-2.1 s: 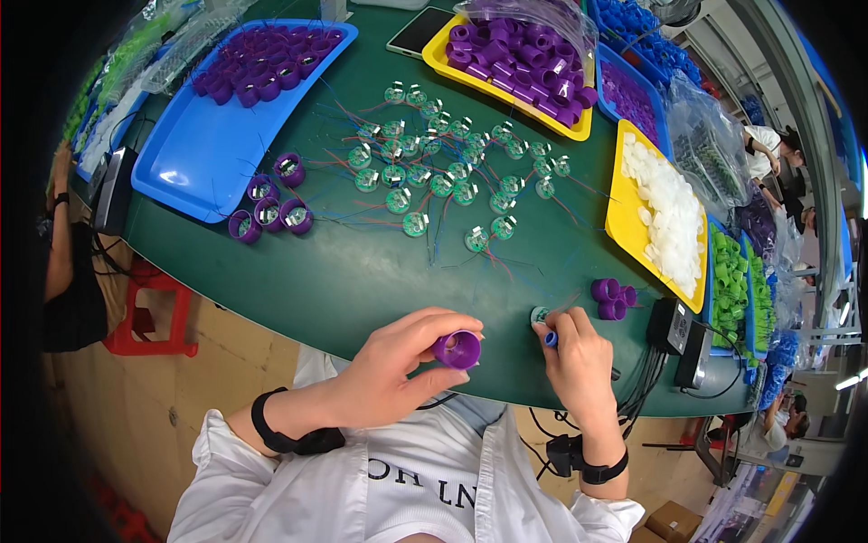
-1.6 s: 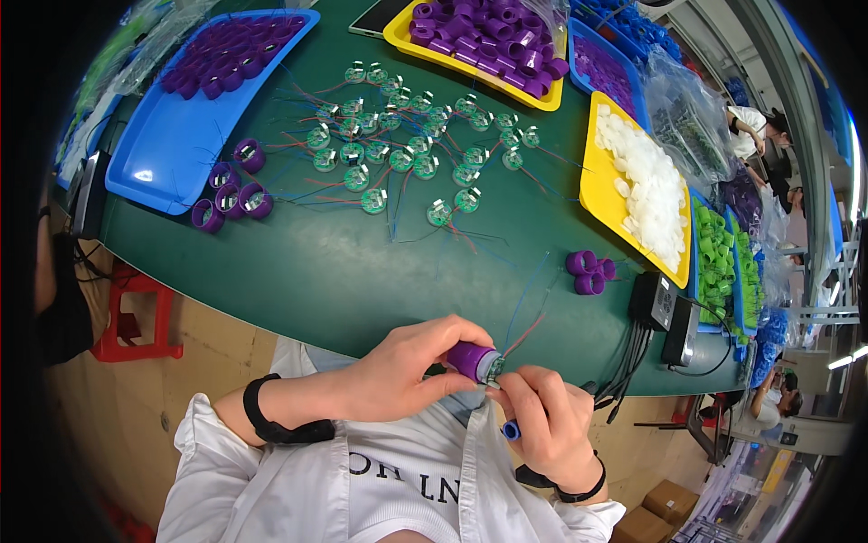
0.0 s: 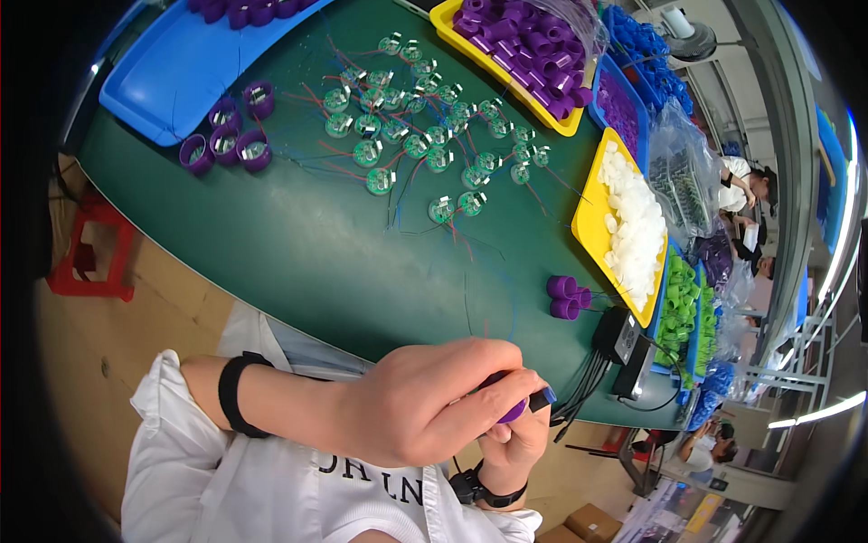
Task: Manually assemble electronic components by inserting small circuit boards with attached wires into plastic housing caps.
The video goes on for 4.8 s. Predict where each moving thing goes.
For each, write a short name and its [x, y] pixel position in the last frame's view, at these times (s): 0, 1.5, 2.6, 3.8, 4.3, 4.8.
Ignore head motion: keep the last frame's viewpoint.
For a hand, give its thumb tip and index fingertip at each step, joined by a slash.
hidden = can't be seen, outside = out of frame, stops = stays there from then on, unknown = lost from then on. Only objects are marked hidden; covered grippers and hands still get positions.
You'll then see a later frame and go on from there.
black pen-like tool with blue end: [522, 406] [552, 461] [567, 407] [607, 411] [611, 401] [519, 232]
purple housing cap: [503, 398] [459, 400] [454, 371] [545, 287] stops
left hand: [500, 402]/[525, 375] [479, 362]/[470, 407] [458, 356]/[447, 345] [575, 254]/[591, 235] [562, 95]/[553, 73] [473, 263]/[505, 182]
right hand: [519, 403]/[492, 373] [690, 536]/[607, 522] [667, 437]/[609, 452] [644, 420]/[615, 435] [634, 399]/[612, 423] [496, 214]/[506, 196]

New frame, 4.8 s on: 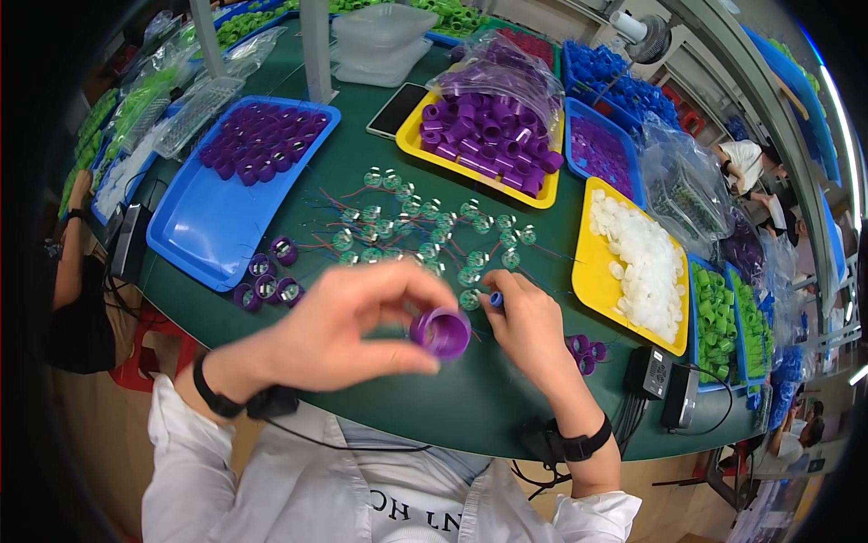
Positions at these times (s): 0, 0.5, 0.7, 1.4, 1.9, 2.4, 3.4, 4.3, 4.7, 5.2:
black pen-like tool with blue end: [513, 312] [517, 336] [525, 341] [537, 466] [520, 470] [520, 456] [527, 429] [559, 471] [574, 491] [519, 484]
purple housing cap: [441, 333] [400, 417] [402, 427] [461, 417] [463, 422] [473, 415] [514, 429] [475, 412] [458, 404] [478, 444]
round green circuit board with wires: [476, 310] [481, 320] [484, 320] [491, 423] [475, 426] hidden hidden hidden [450, 402] hidden
left hand: [434, 363]/[449, 300] [383, 442]/[414, 390] [381, 449]/[414, 406] [446, 413]/[469, 405] [461, 422]/[478, 403] [465, 430]/[479, 390] [503, 430]/[500, 393] [487, 444]/[509, 414] [453, 380]/[472, 405] [470, 412]/[483, 444]
right hand: [490, 302]/[494, 286] [500, 335]/[494, 318] [509, 338]/[498, 322] [507, 437]/[510, 422] [486, 451]/[484, 434] [482, 436]/[491, 422] [532, 426]/[509, 414] [514, 428]/[492, 437] [658, 497]/[610, 504] outside/[545, 539]

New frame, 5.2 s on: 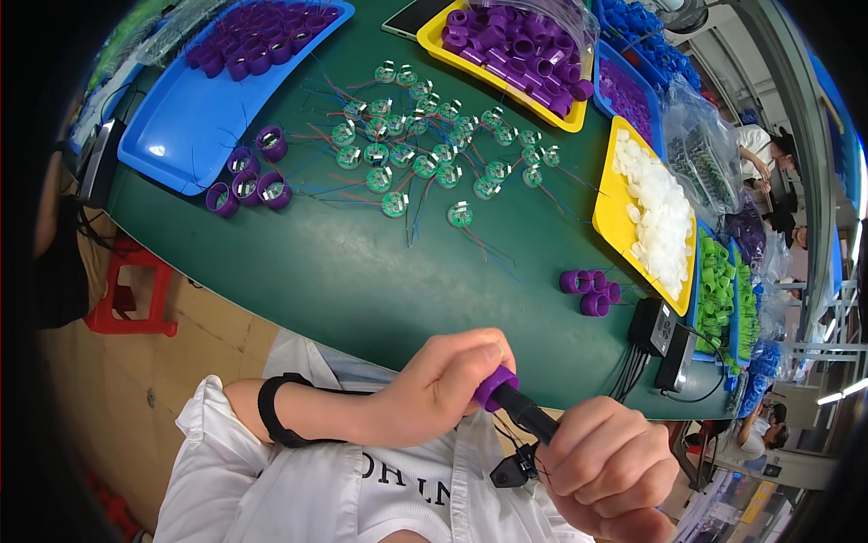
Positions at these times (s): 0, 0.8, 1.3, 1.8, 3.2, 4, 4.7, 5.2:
black pen-like tool with blue end: [570, 443] [621, 394] [616, 397] [635, 389] [508, 244] [512, 268] [532, 389] [525, 387]
purple housing cap: [494, 387] [497, 342] [516, 336] [575, 286] [554, 288] stops
purple housing cap: hidden hidden hidden hidden [378, 276] [389, 284] [448, 309] [476, 352]
round green circuit board with wires: [460, 214] [460, 214] [460, 214] [460, 214] hidden hidden [474, 313] hidden
left hand: [496, 346]/[504, 387] [526, 349]/[502, 331] [530, 361]/[530, 318] [569, 289]/[589, 256] [354, 279]/[414, 251] [381, 312]/[387, 260] [453, 343]/[461, 295] [486, 380]/[501, 331]
right hand: outside/[594, 511] [720, 421]/[654, 438] [701, 410]/[646, 435] [693, 393]/[651, 420] [448, 223]/[472, 219] [480, 248]/[473, 227] [479, 346]/[488, 328] [498, 364]/[499, 345]

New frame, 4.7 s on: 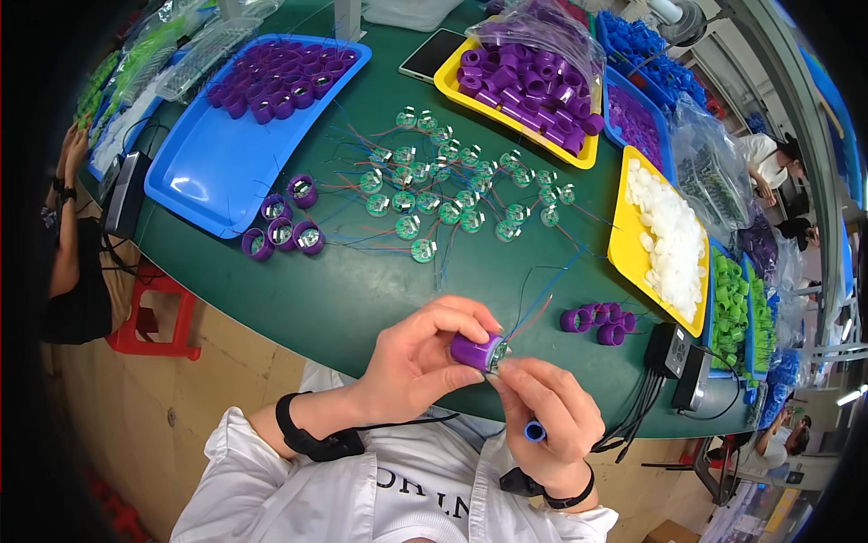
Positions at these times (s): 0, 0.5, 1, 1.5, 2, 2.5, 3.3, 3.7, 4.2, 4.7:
black pen-like tool with blue end: [549, 418] [543, 417] [561, 396] [550, 408] [539, 420] [528, 431] [567, 464] [559, 448] [535, 416] [615, 402]
purple housing cap: [473, 350] [499, 388] [538, 393] [559, 401] [559, 408] [536, 385] [505, 393] [504, 393] [493, 357] [517, 369]
left hand: [478, 380]/[485, 338] [508, 412]/[521, 370] [543, 404]/[547, 363] [550, 409]/[545, 370] [557, 416]/[552, 370] [539, 397]/[540, 355] [502, 348]/[516, 397] [495, 351]/[513, 391] [480, 320]/[498, 359] [509, 367]/[495, 350]
right hand: [501, 381]/[509, 366] [518, 396]/[519, 380] [570, 383]/[543, 378] [556, 399]/[542, 387] [567, 393]/[536, 406] [563, 395]/[535, 384] outside/[593, 532] [631, 523]/[587, 502] [534, 456]/[546, 446] [700, 401]/[653, 433]

